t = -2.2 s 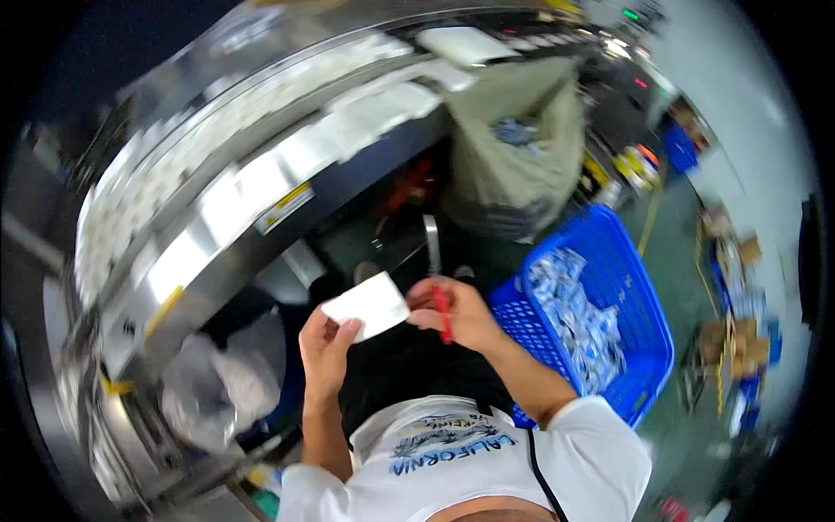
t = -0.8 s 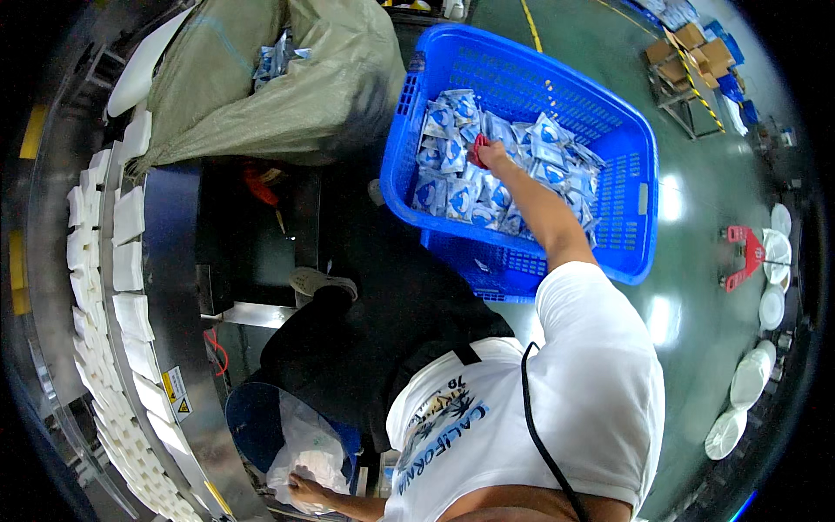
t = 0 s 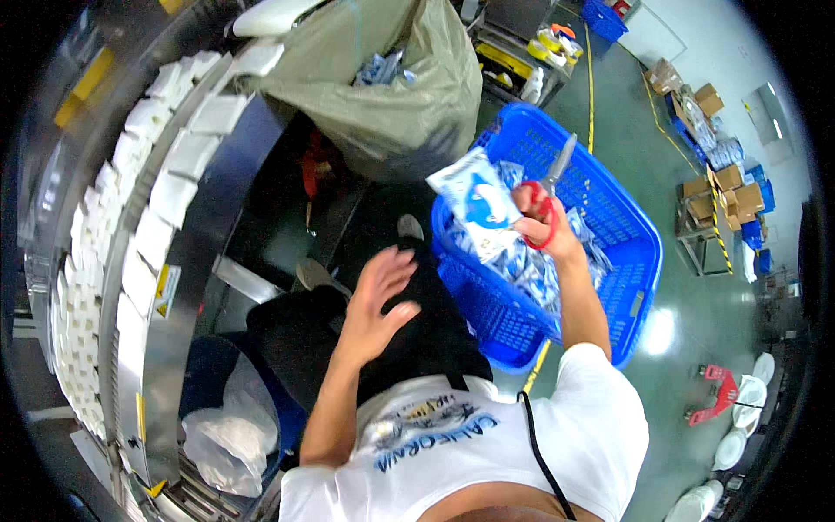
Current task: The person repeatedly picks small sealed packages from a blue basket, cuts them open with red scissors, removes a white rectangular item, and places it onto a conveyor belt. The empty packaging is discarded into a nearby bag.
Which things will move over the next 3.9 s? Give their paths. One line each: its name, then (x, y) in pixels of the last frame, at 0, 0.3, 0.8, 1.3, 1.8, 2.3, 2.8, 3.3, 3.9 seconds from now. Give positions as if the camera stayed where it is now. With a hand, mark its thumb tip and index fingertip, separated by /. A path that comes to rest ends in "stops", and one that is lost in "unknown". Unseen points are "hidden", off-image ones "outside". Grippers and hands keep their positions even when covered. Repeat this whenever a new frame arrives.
red-handled scissors: (547, 193) (451, 232) (392, 317) (365, 307) (339, 303) (342, 313) (368, 312) (333, 251) (364, 232)
blue dolphin packet: (475, 202) (365, 268) (261, 299) (308, 296) (325, 351) (313, 343) (262, 341) (282, 333) (309, 383)
white folded wipe: hidden hidden hidden hidden hidden hidden (271, 330) (285, 300) (297, 300)
left hand: (409, 306)/(387, 252) (364, 280)/(349, 255) (239, 298)/(244, 283) (289, 289)/(295, 280) (318, 343)/(309, 313) (282, 303)/(292, 299) (221, 310)/(233, 302) (238, 318)/(243, 314) (281, 327)/(291, 301)
right hand: (516, 225)/(526, 215) (426, 281)/(431, 259) (384, 336)/(398, 337) (372, 321)/(368, 298) (336, 329)/(338, 310) (322, 324)/(330, 315) (360, 344)/(360, 313) (307, 288)/(322, 268) (328, 272)/(341, 258)

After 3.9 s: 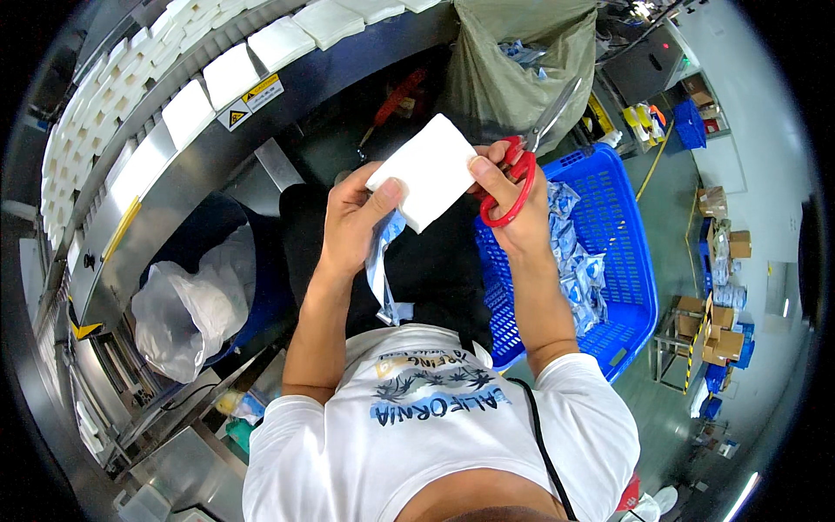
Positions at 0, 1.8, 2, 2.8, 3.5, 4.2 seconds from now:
red-handled scissors: (528, 150) (620, 88) (525, 49) (592, 254) (528, 216) (529, 188)
blue dolphin packet: (384, 261) (605, 67) (504, 45) hidden hidden hidden
white folded wipe: (425, 172) (274, 222) (190, 313) hidden hidden hidden
left hand: (399, 186)/(409, 173) (264, 234)/(262, 231) (191, 327)/(196, 330) (190, 277)/(196, 281) (179, 295)/(160, 303) (506, 232)/(498, 193)
right hand: (476, 163)/(488, 160) (596, 70)/(602, 84) (531, 45)/(537, 50) (577, 243)/(576, 245) (526, 211)/(529, 219) (506, 211)/(527, 188)

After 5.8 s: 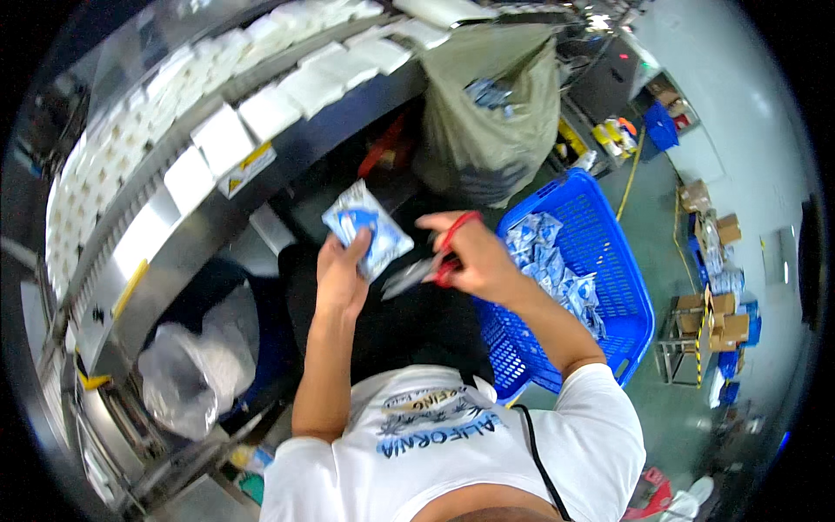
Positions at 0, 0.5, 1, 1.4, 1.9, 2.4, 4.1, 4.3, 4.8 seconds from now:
red-handled scissors: (433, 265) (412, 261) (425, 254) (448, 263) (437, 196) (499, 173) (482, 185) (486, 186) (429, 269)
blue dolphin packet: (367, 230) (387, 281) (384, 271) (346, 245) (383, 251) (354, 329) (396, 315) (383, 314) (404, 285)
white folded wipe: hidden hidden hidden (362, 236) (399, 233) (414, 215) (412, 209) (422, 208) (398, 187)
left hand: (364, 231)/(367, 221) (377, 273)/(376, 256) (362, 230)/(367, 230) (309, 205)/(320, 202) (346, 225)/(351, 219) (375, 258)/(373, 220) (412, 235)/(403, 216) (390, 221)/(408, 226) (390, 206)/(389, 199)
right hand: (435, 275)/(433, 240) (425, 271)/(420, 254) (413, 258)/(423, 250) (429, 287)/(440, 261) (400, 228)/(423, 215) (448, 191)/(463, 184) (441, 195)/(450, 199) (450, 191)/(455, 202) (405, 300)/(419, 279)

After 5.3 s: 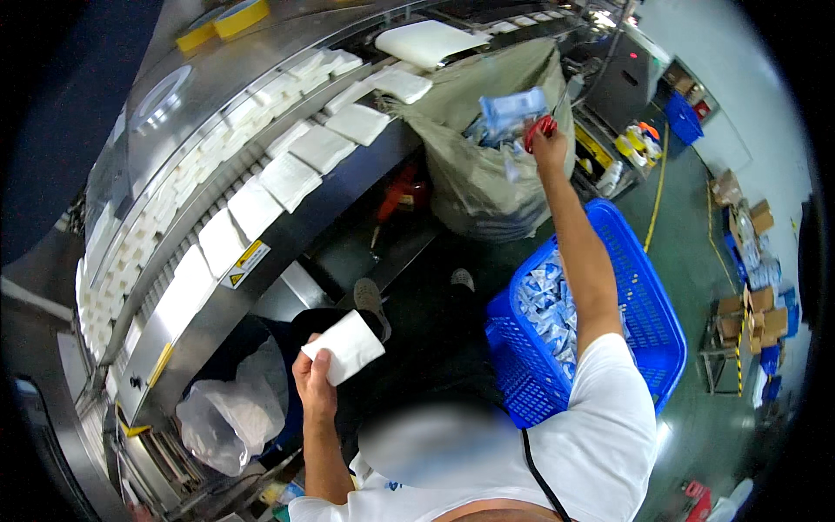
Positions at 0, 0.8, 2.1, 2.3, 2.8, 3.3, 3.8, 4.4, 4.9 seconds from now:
red-handled scissors: (543, 125) (519, 243) (577, 270) (568, 283) (492, 313) (452, 288) (454, 364) (441, 334) (407, 340)
white folded wipe: (344, 347) (129, 303) hidden hidden hidden hidden hidden hidden hidden
blue dolphin packet: hidden hidden hidden hidden (436, 317) (377, 290) (350, 282) (382, 303) (377, 359)
left hand: (321, 348)/(331, 343) (120, 308)/(127, 319) (266, 344)/(267, 342) (367, 329)/(362, 318) (434, 300)/(434, 296) (399, 336)/(390, 311) (379, 327)/(361, 296) (388, 338)/(389, 322) (384, 361)/(373, 342)
right hand: (537, 128)/(542, 134) (500, 246)/(509, 247) (570, 269)/(572, 271) (559, 281)/(568, 283) (458, 341)/(474, 314) (409, 323)/(427, 307) (447, 387)/(451, 385) (443, 356)/(445, 330) (420, 348)/(413, 340)

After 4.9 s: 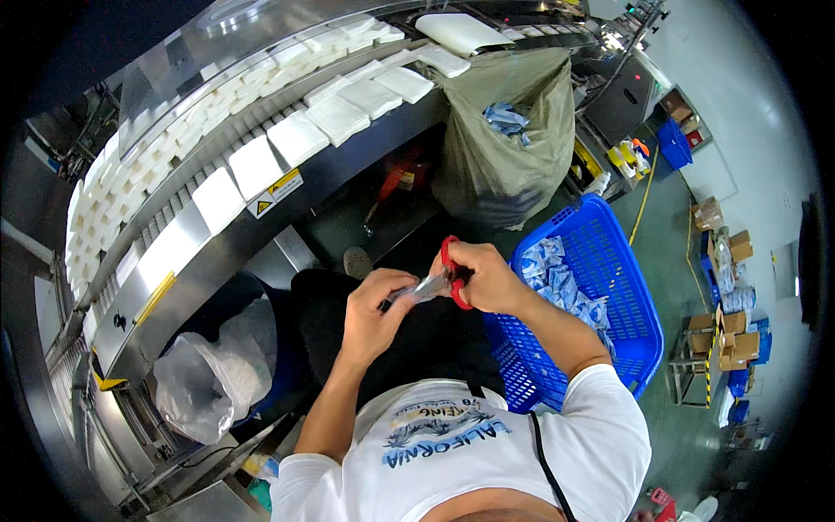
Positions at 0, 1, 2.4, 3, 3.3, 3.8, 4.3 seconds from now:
red-handled scissors: (442, 278) (470, 239) (499, 235) (482, 229) (512, 247) (548, 259) (562, 273)
blue dolphin packet: (410, 295) (378, 267) (373, 346) (313, 346) (184, 337) (131, 312) (136, 289)
white folded wipe: hidden (415, 247) (414, 264) (330, 233) (162, 219) (130, 228) (154, 216)
left hand: (418, 297)/(408, 277) (344, 240)/(353, 235) (393, 283)/(401, 259) (303, 242)/(309, 247) (140, 239)/(147, 247) (117, 230)/(118, 241) (139, 216)/(143, 229)
right hand: (453, 288)/(450, 277) (436, 253)/(456, 236) (450, 258)/(464, 240) (448, 250)/(453, 239) (486, 259)/(486, 259) (534, 263)/(533, 266) (548, 275)/(546, 279)

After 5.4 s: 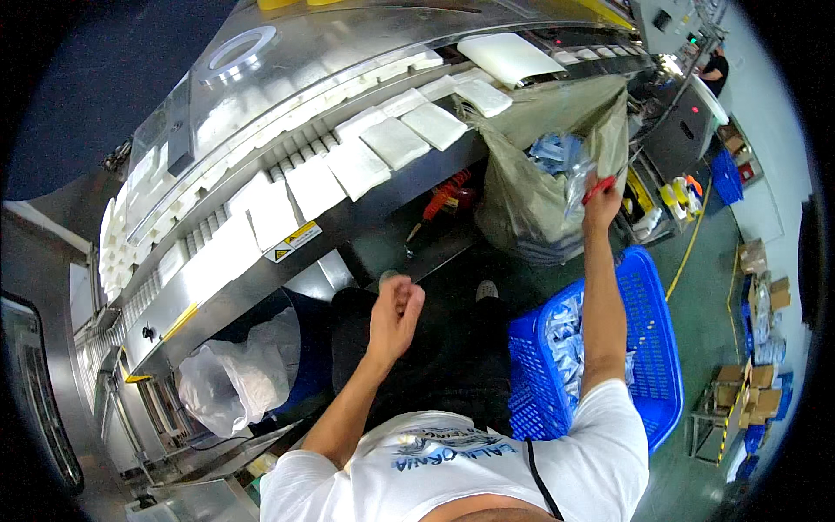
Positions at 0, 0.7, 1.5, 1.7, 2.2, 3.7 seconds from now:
red-handled scissors: (601, 187) (543, 313) (539, 343) (555, 358) (615, 323) (490, 365)
blue dolphin packet: hidden hidden hidden hidden (575, 321) (396, 294)
left hand: (419, 296)/(408, 282) (455, 362)/(440, 319) (396, 353)/(385, 343) (419, 355)/(410, 344) (519, 363)/(516, 327) (415, 336)/(405, 302)
right hand: (589, 177)/(589, 185) (535, 306)/(537, 309) (538, 338)/(544, 340) (549, 351)/(551, 351) (586, 336)/(593, 328) (473, 378)/(484, 381)

